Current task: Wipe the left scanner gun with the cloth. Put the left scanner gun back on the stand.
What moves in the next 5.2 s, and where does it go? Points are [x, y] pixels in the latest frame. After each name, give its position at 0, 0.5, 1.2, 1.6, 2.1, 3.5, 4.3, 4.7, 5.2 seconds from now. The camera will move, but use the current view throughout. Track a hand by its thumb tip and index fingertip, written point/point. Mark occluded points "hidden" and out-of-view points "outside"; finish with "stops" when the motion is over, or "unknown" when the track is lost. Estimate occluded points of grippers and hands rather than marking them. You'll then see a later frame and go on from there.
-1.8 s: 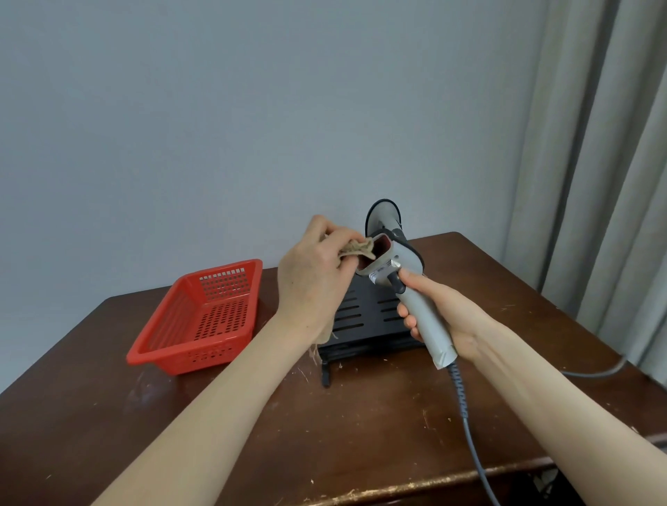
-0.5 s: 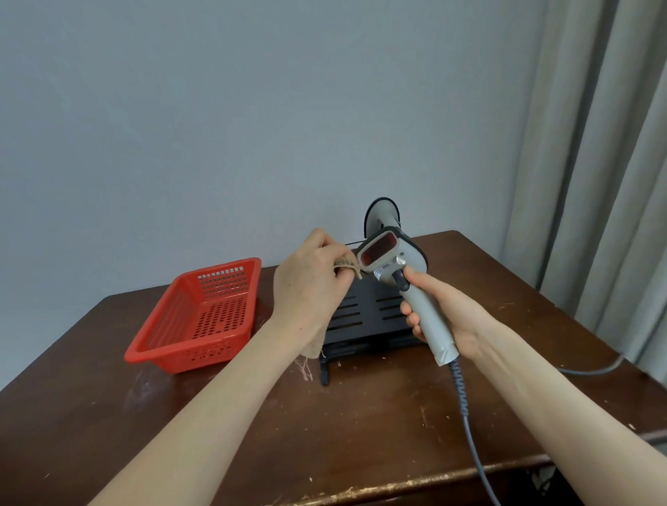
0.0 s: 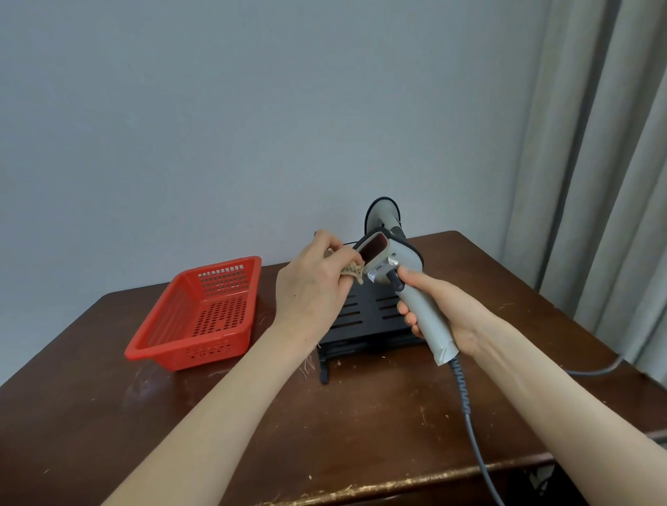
gray barcode scanner gun: [410, 287] [403, 286] [398, 277] [386, 272] [390, 259] [319, 195] [316, 217] [317, 219] [315, 225]
beige burlap cloth: [349, 272] [341, 268] [298, 296] [345, 296] [298, 328] [289, 367] stops
left hand: [345, 270]/[356, 264] [345, 267]/[349, 260] [303, 252]/[308, 240] [355, 258]/[365, 239] [316, 303]/[322, 297] [310, 193]/[322, 203] [336, 270]/[313, 262] [331, 268]/[317, 269] [332, 268]/[323, 267]
right hand: [392, 269]/[390, 290] [382, 267]/[382, 281] [385, 289]/[388, 255] [395, 247]/[370, 267] [390, 250]/[374, 261] [316, 206]/[317, 230] [315, 224]/[315, 242] [316, 225]/[316, 242] [311, 227]/[318, 248]

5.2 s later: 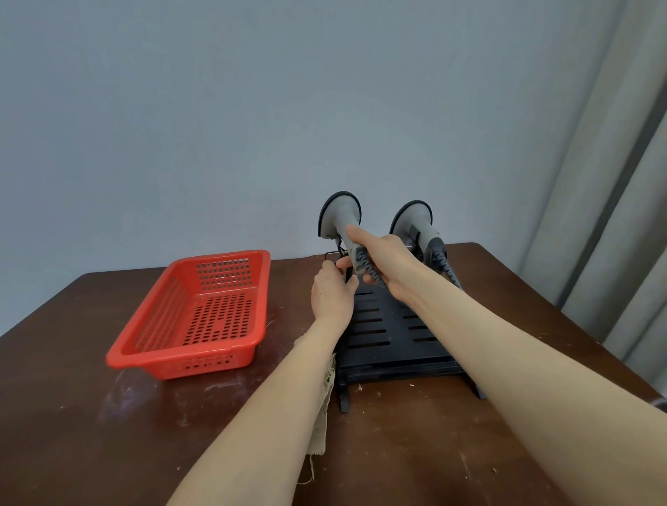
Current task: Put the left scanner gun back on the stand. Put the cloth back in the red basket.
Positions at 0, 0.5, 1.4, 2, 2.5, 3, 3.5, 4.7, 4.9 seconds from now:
beige burlap cloth: [323, 402] [323, 402] [323, 402] [323, 402] [323, 402] [323, 402] [323, 402] [285, 299] [263, 268]
left hand: [354, 274]/[343, 272] [355, 274]/[342, 270] [352, 277]/[338, 273] [331, 271]/[342, 254] [338, 270]/[343, 257] [330, 274]/[335, 256] [321, 303]/[309, 287] [292, 250]/[283, 275] [269, 236]/[268, 243]
right hand: [344, 228]/[346, 252] [341, 230]/[347, 251] [343, 236]/[347, 259] [349, 248]/[356, 260] [350, 248]/[354, 261] [354, 240]/[358, 259] [371, 238]/[377, 256] [309, 277]/[295, 270] [289, 249]/[290, 253]

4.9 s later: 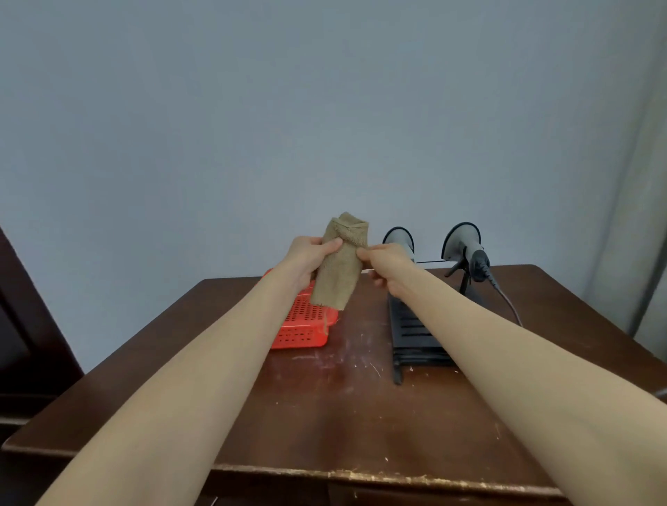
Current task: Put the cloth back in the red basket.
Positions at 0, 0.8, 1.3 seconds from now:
beige burlap cloth: [340, 262] [292, 304] [293, 306]
left hand: [343, 243]/[342, 249] [291, 293]/[281, 288] [292, 306]/[288, 288]
right hand: [357, 252]/[357, 256] [305, 288]/[302, 289] [302, 279]/[311, 277]

